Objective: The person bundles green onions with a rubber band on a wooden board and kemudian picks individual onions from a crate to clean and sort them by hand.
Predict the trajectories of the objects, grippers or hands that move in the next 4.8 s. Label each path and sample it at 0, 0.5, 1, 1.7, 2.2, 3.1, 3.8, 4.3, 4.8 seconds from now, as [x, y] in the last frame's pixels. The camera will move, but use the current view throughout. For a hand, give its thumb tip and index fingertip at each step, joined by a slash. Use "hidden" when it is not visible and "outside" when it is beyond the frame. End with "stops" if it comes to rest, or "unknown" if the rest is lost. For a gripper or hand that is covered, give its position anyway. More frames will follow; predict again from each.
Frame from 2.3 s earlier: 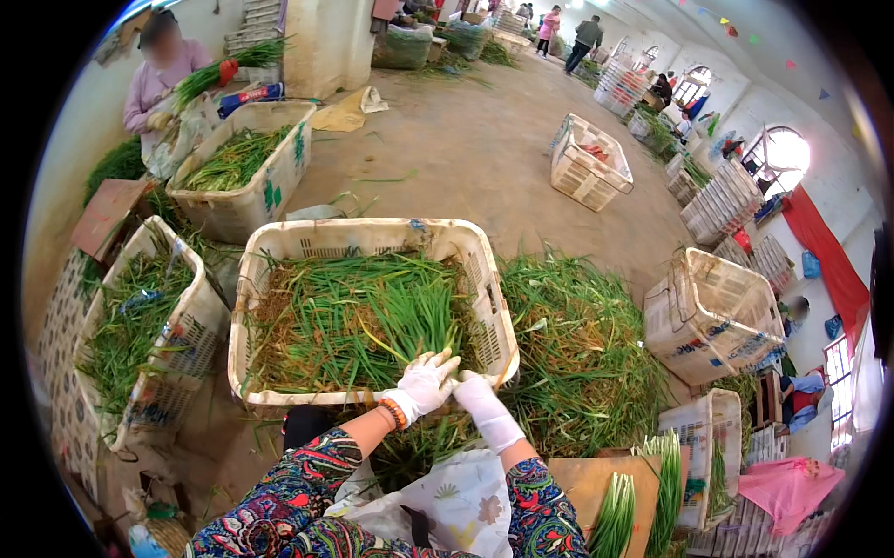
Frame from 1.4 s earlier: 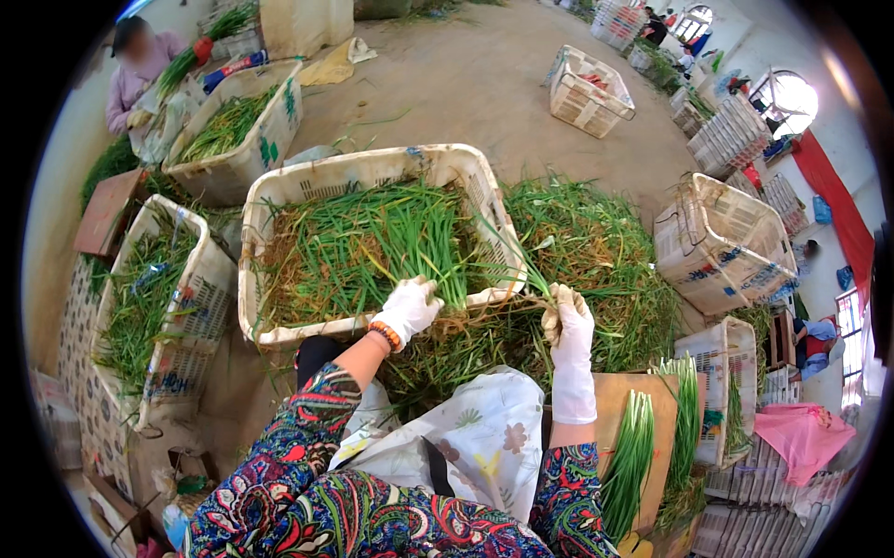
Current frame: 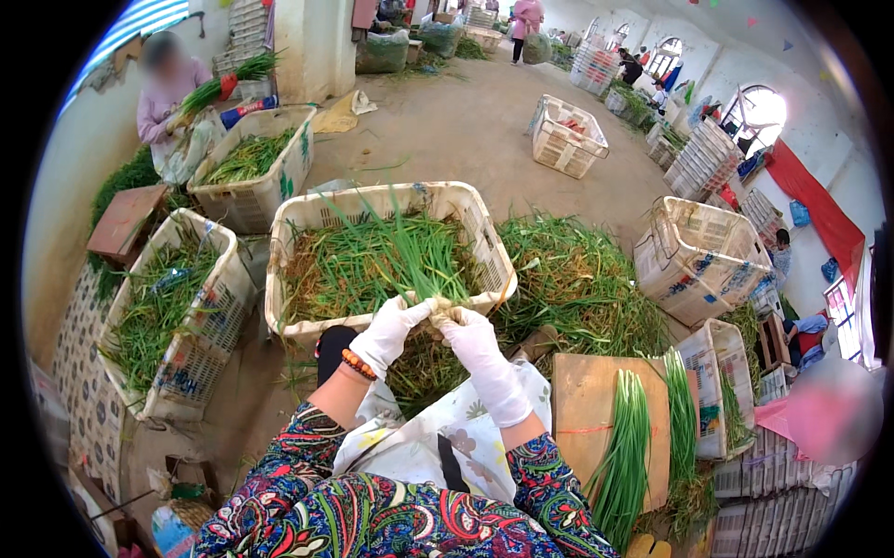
bunch of green onions: [420, 268] [379, 259] [363, 279] [393, 276] [388, 281] [385, 283] [382, 281] [337, 280] [369, 282]
left hand: [431, 300]/[438, 301] [411, 272]/[423, 276] [376, 292]/[402, 300] [423, 300]/[440, 307] [433, 316]/[443, 320] [428, 327]/[446, 340] [408, 308]/[429, 312] [370, 297]/[392, 299] [392, 309]/[410, 313]
right hand: [437, 314]/[436, 319] [486, 335]/[485, 334] [445, 329]/[448, 330] [490, 301]/[480, 315] [461, 332]/[451, 338] [435, 362]/[440, 363] [413, 356]/[414, 355] [474, 286]/[482, 298] [469, 294]/[476, 293]

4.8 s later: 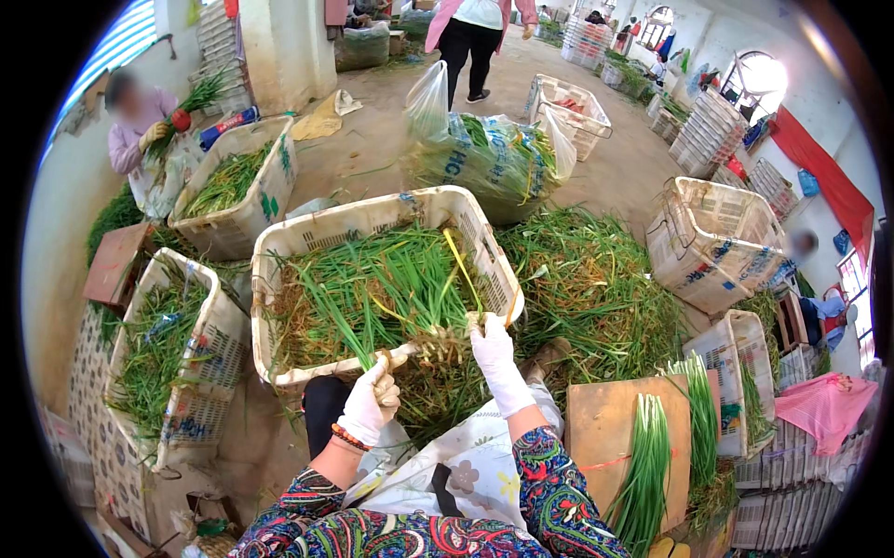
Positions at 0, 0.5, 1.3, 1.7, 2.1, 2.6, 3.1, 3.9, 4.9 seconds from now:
bunch of green onions: [352, 329] [432, 320] [436, 327] [429, 318] [430, 317] [421, 325] [421, 334] [414, 350] [406, 344]
left hand: [381, 357]/[402, 358] [438, 346]/[440, 356] [442, 359]/[452, 369] [452, 353]/[458, 359] [456, 353]/[464, 355] [443, 352]/[458, 359] [432, 362]/[448, 372] [426, 387]/[427, 405] [433, 393]/[434, 402]
right hand: [469, 322]/[477, 319] [436, 375]/[440, 372] [447, 365]/[445, 382] [452, 368]/[462, 383] [465, 368]/[476, 379] [542, 376]/[559, 371] [435, 411]/[435, 424] [439, 429]/[442, 431] [442, 403]/[446, 408]

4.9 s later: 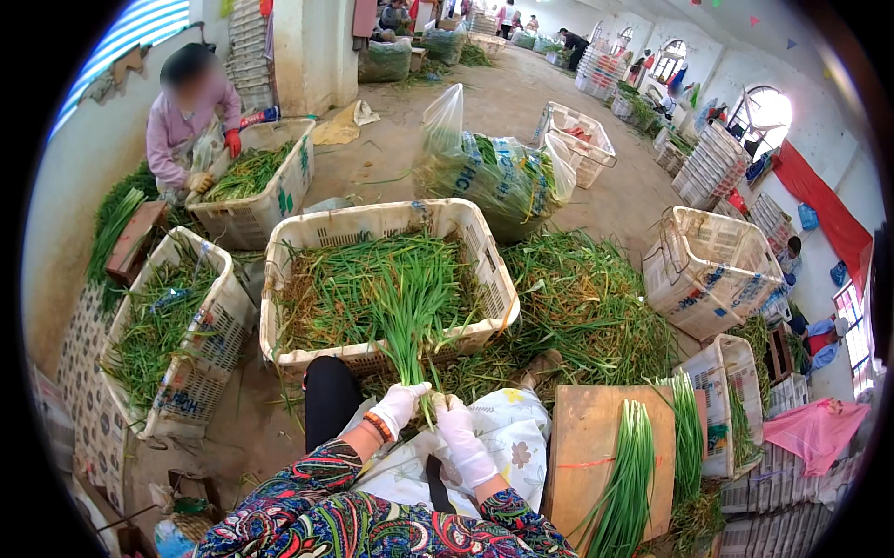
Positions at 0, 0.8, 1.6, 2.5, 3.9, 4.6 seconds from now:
bunch of green onions: [405, 338] [393, 344] [328, 312] [369, 361] [372, 337] [369, 353]
left hand: [426, 384]/[427, 393] [404, 376]/[420, 385] [360, 357]/[382, 354] [399, 393]/[418, 396] [398, 365]/[418, 366] [396, 381]/[412, 385]
right hand: [434, 397]/[437, 403] [421, 403]/[417, 409] [446, 340]/[439, 362] [477, 379]/[468, 383] [423, 384]/[400, 405] [420, 392]/[416, 400]

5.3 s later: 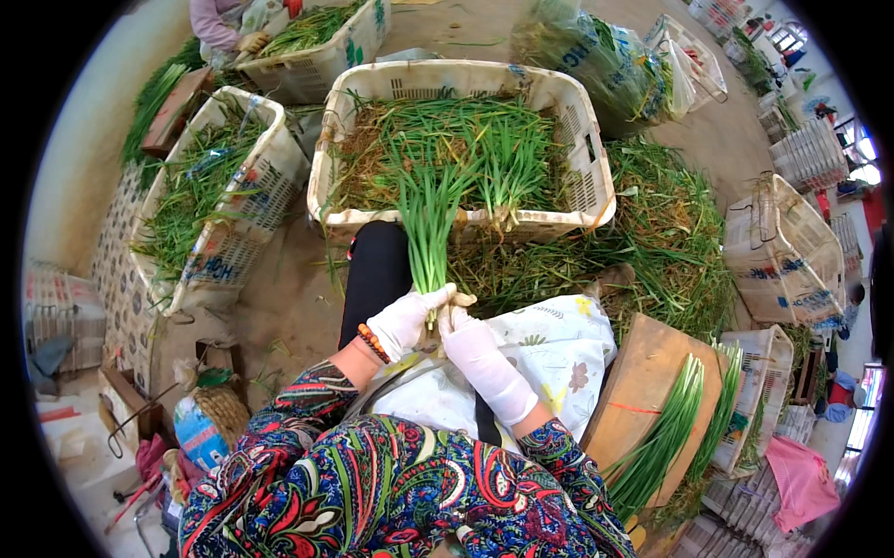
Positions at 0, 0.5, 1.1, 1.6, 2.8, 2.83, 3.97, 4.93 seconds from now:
bunch of green onions: [429, 240] [366, 206] [334, 209] [350, 200] [417, 214] [417, 214] [449, 231] [440, 222]
left hand: [448, 281]/[463, 297] [387, 229]/[413, 220] [366, 241]/[392, 240] [388, 233]/[412, 234] [452, 242]/[467, 249] [455, 241]/[471, 247] [466, 288]/[459, 294] [457, 264]/[478, 265]
right hand: [444, 319]/[449, 322] [470, 203]/[470, 201] [429, 209]/[442, 199] [477, 126]/[474, 132] [473, 265]/[480, 275] [477, 263]/[483, 274] [468, 277]/[480, 283] [544, 269]/[533, 287]

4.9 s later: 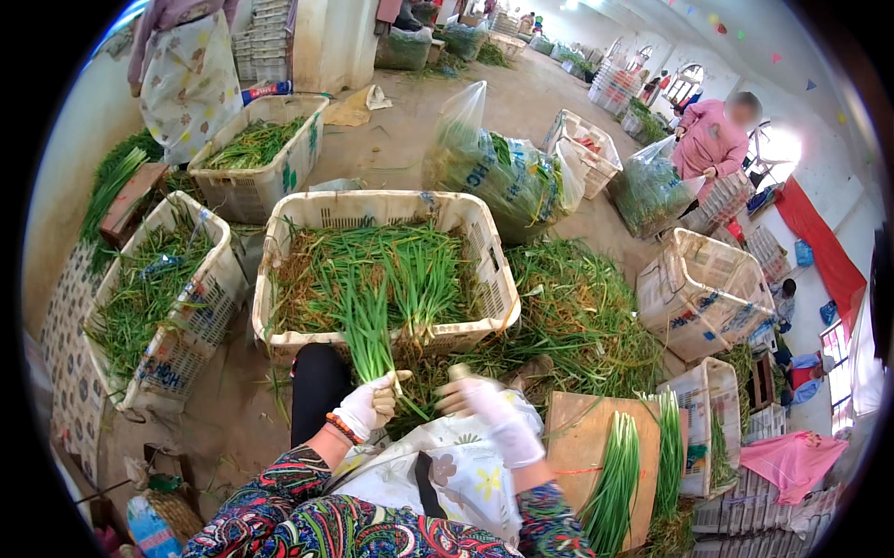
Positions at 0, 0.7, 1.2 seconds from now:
bunch of green onions: [369, 339] [363, 344] [374, 358]
left hand: [387, 374]/[405, 373] [385, 383]/[400, 383] [397, 396]/[410, 399]
right hand: [461, 369]/[455, 386] [424, 388]/[423, 400] [407, 418]/[415, 417]

